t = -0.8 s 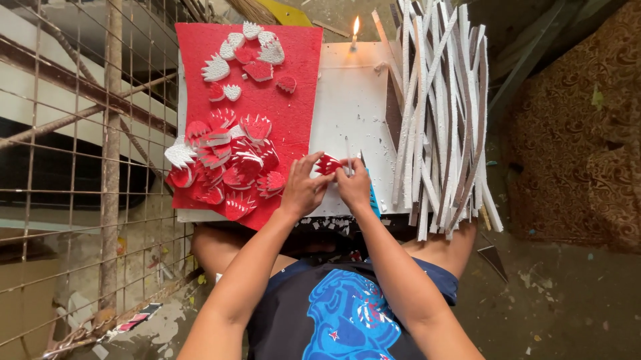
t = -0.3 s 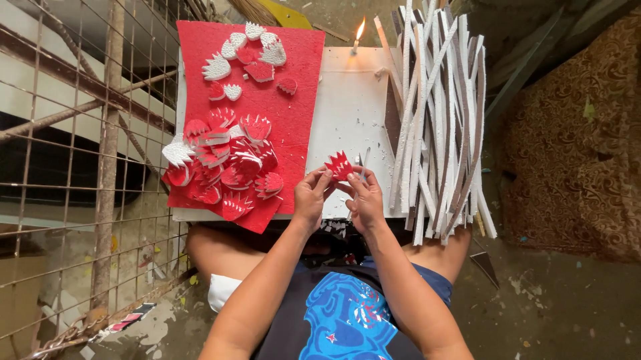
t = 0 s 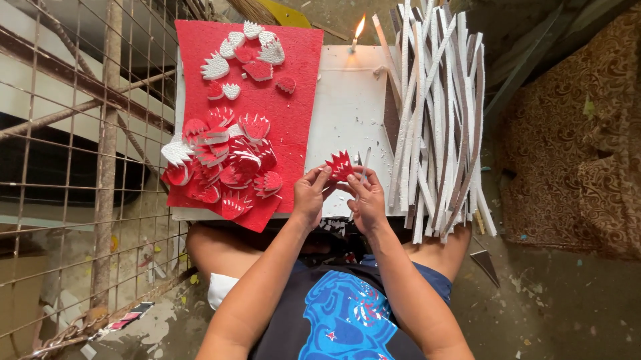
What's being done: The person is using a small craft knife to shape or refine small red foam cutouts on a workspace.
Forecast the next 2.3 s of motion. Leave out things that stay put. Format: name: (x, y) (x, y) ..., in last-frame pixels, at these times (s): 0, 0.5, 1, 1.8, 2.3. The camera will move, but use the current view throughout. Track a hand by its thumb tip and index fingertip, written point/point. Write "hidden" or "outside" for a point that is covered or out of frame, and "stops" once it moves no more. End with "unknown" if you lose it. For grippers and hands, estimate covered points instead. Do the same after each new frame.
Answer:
red and white spiky foam cutout: (340, 167) (336, 168) (342, 167) (344, 163) (316, 148)
left hand: (329, 168)/(330, 165) (340, 174)/(330, 165) (338, 171)/(315, 154) (349, 177)/(335, 161) (321, 162)/(307, 144)
right hand: (351, 174)/(355, 168) (348, 177)/(355, 171) (354, 171)/(352, 165) (351, 173)/(354, 169) (363, 180)/(355, 166)

